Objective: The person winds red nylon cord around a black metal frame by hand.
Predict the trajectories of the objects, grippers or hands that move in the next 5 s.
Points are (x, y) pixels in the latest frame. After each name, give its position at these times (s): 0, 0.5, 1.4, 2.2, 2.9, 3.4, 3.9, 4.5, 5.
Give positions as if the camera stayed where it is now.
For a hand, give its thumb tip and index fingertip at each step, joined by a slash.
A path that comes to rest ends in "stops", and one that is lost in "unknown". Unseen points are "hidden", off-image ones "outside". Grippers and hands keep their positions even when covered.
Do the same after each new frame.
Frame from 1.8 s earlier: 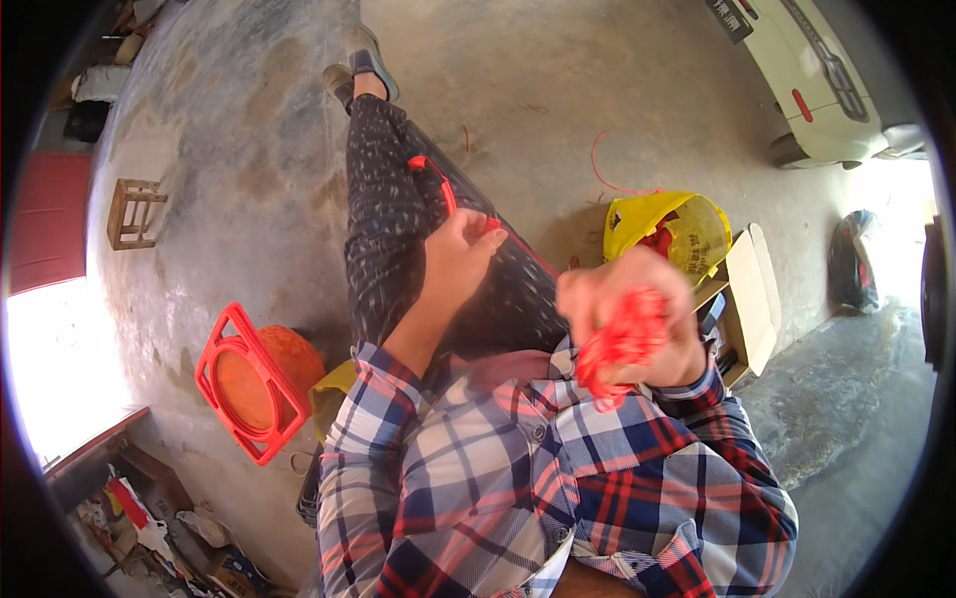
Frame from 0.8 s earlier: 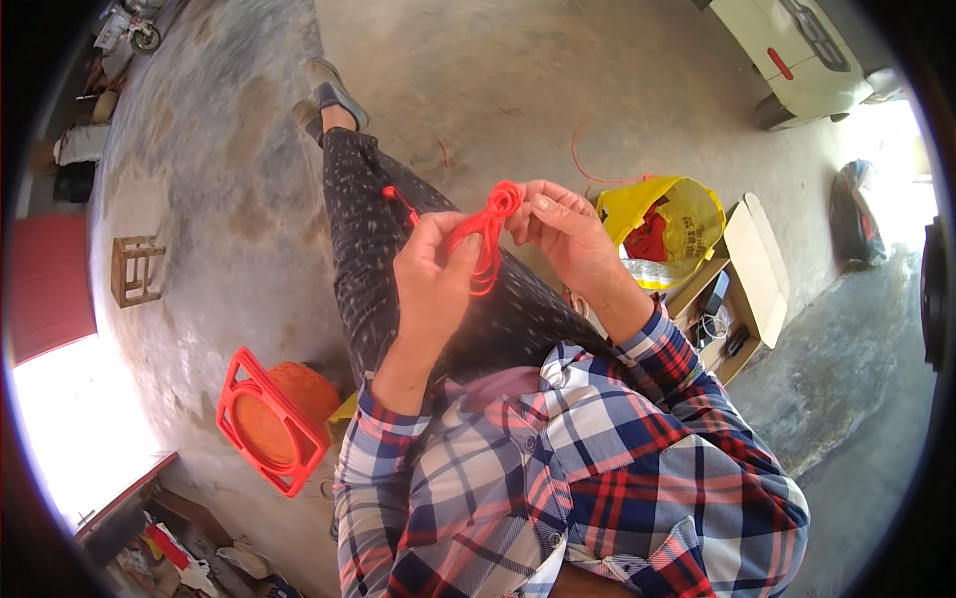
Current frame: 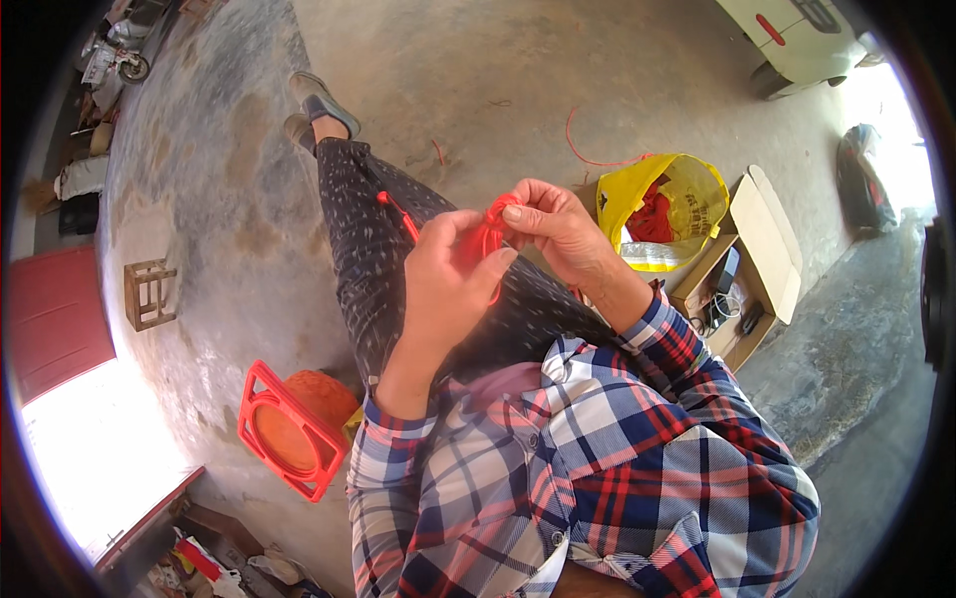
bundle of red nylon cord: (490, 232) (486, 237) (508, 240) (503, 225) (501, 256) stops
left hand: (497, 243)/(479, 224) (488, 247)/(480, 237) (495, 247)/(493, 237) (487, 246)/(484, 232) (497, 243)/(486, 241) (495, 247)/(485, 251) (493, 260)/(484, 256) (490, 252)/(488, 243) (486, 268)/(475, 268)
right hand: (512, 204)/(509, 210) (517, 213)/(508, 219) (508, 243)/(500, 227) (528, 212)/(506, 213) (506, 236)/(506, 243) (510, 231)/(510, 238) (516, 211)/(519, 233) (509, 222)/(509, 237) (521, 216)/(519, 231)

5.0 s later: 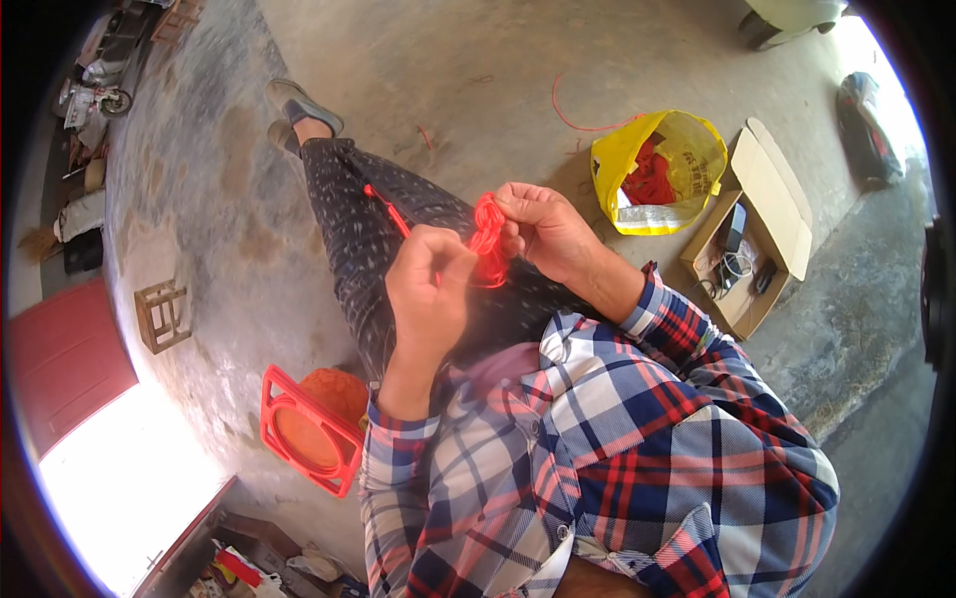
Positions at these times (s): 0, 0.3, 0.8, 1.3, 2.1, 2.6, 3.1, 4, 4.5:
bundle of red nylon cord: (488, 239) (483, 235) (486, 241) (474, 249) (476, 266) (467, 260) (475, 258) (471, 262) (470, 243)
left hand: (470, 251)/(459, 253) (470, 241)/(464, 231) (471, 247)/(468, 244) (454, 250)/(448, 239) (465, 254)/(457, 247) (444, 249)/(439, 243) (457, 261)/(454, 253) (450, 252)/(457, 247) (474, 250)/(443, 229)
right hand: (501, 194)/(502, 209) (494, 198)/(494, 213) (486, 217)/(489, 229) (486, 213)/(493, 226) (474, 227)/(478, 243) (479, 220)/(480, 235) (481, 224)/(484, 232) (488, 224)/(485, 227) (489, 221)/(486, 223)

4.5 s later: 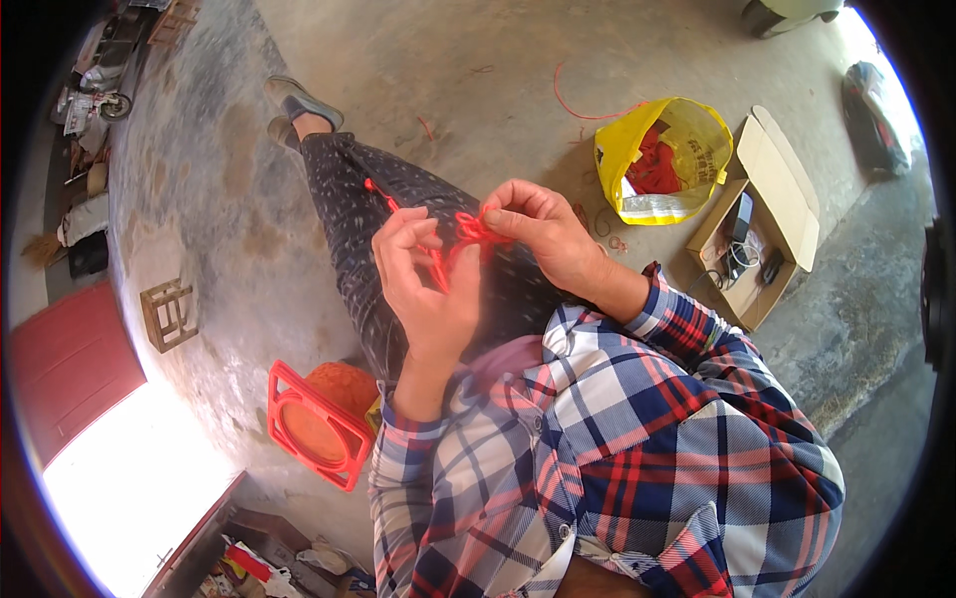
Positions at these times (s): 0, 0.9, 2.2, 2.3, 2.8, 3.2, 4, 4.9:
bundle of red nylon cord: (471, 236) (480, 240) (491, 251) (494, 251) (490, 242) (491, 252) (496, 258) (494, 219)
left hand: (475, 243)/(443, 223) (456, 233)/(454, 233) (467, 239)/(464, 232) (471, 239)/(468, 228) (458, 242)/(459, 235) (461, 244)/(462, 237) (470, 242)/(466, 235) (480, 237)/(476, 227)
right hand: (490, 213)/(487, 216) (494, 231)/(494, 224) (491, 232)/(489, 227) (491, 234)/(489, 229) (498, 218)/(493, 216) (496, 227)/(488, 217) stops

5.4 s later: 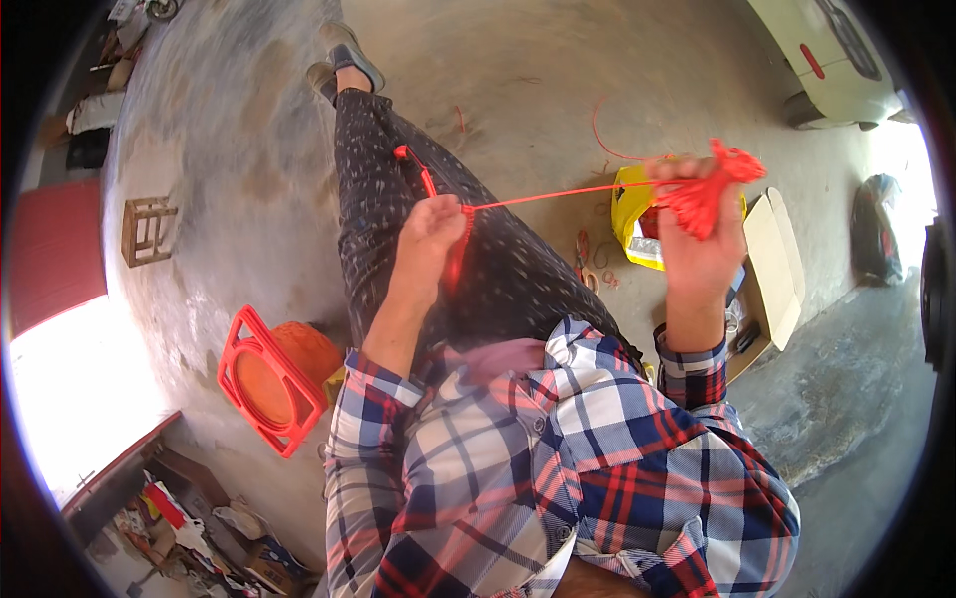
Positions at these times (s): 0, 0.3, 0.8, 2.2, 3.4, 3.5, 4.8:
bundle of red nylon cord: (708, 188) (784, 181) (663, 166) (612, 138) (479, 195) (481, 197) (447, 209)
black metal frame with red cord wrapping: (430, 185) (434, 188) (426, 191) (426, 187) (427, 197) (428, 197) (389, 194)
left hand: (454, 213)/(450, 200) (485, 226)/(484, 214) (476, 226)/(471, 210) (473, 211)/(489, 211) (490, 248)/(497, 237) (491, 247)/(497, 236) (423, 212)/(432, 190)
right hand: (743, 190)/(713, 160) (823, 190)/(800, 161) (674, 162)/(644, 140) (588, 143)/(588, 155) (467, 202)/(478, 213) (468, 205)/(479, 215) (502, 171)/(493, 168)

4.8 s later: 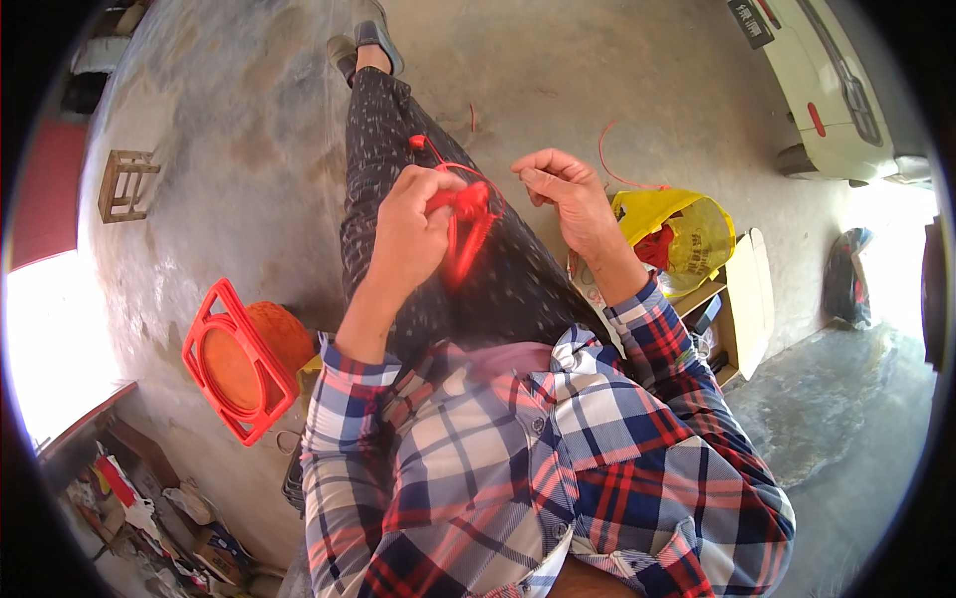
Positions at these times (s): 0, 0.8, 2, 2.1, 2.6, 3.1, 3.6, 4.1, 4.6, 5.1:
bundle of red nylon cord: (463, 202) (468, 214) (602, 296) (535, 214) (473, 198) (666, 215) (560, 236) (463, 207) (571, 146) (659, 284)
black metal frame with red cord wrapping: (444, 167) (444, 167) (444, 167) (444, 167) (444, 167) (444, 167) (444, 167) (444, 167) (456, 188) (456, 163)
left hand: (438, 202)/(452, 181) (444, 210)/(452, 194) (478, 197)/(472, 186) (453, 183)/(458, 185) (456, 168)/(462, 191) (444, 171)/(470, 203) (520, 249)/(511, 222) (443, 212)/(454, 192) (493, 233)/(495, 231) (493, 219)/(482, 207)
right hand: (523, 174)/(514, 169) (496, 215)/(492, 193) (633, 318)/(616, 280) (549, 226)/(536, 216) (487, 215)/(484, 183) (699, 203)/(671, 216) (582, 211)/(552, 230) (489, 217)/(480, 187) (600, 154)/(588, 132) (664, 317)/(647, 254)

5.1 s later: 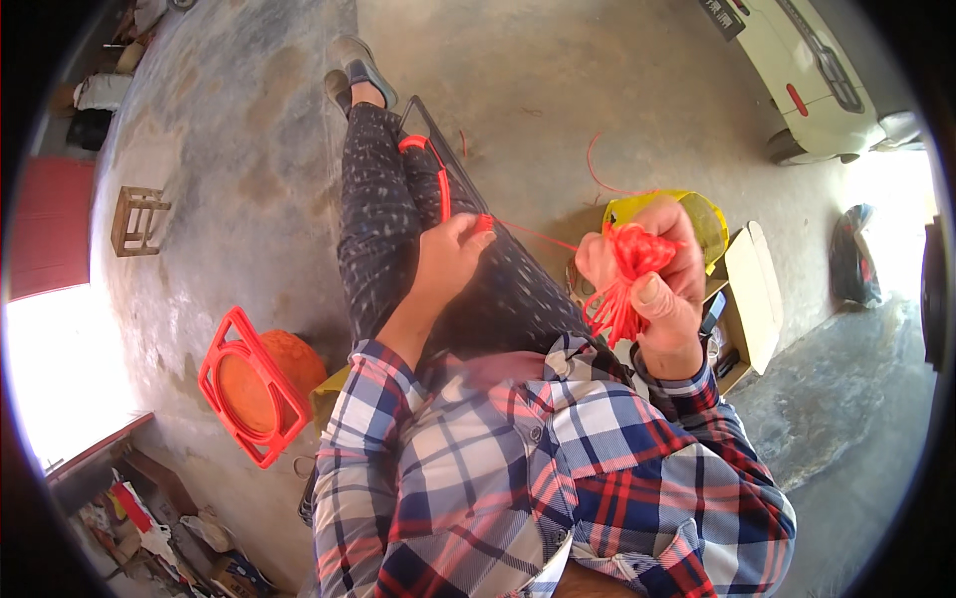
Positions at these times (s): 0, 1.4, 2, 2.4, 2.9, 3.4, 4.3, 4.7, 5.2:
bundle of red nylon cord: (629, 274) (461, 204) (585, 204) (671, 224) (547, 201) (531, 208) (527, 228) (509, 200) (396, 178)
black metal frame with red cord wrapping: (445, 185) (442, 168) (442, 168) (441, 187) (464, 175) stops
left hand: (489, 238)/(478, 227) (455, 198)/(452, 198) (450, 190)/(464, 206) (430, 192)/(456, 216) (539, 220)/(524, 191) (510, 226)/(506, 200) (513, 226)/(508, 220) (505, 209)/(503, 187) (380, 162)/(376, 155)
right hand: (633, 302)/(617, 248) (465, 221)/(462, 199) (610, 187)/(583, 210) (710, 208)/(690, 209) (581, 186)/(558, 188) (569, 186)/(551, 192) (553, 203)/(533, 200) (549, 180)/(510, 172) (510, 226)/(484, 210)

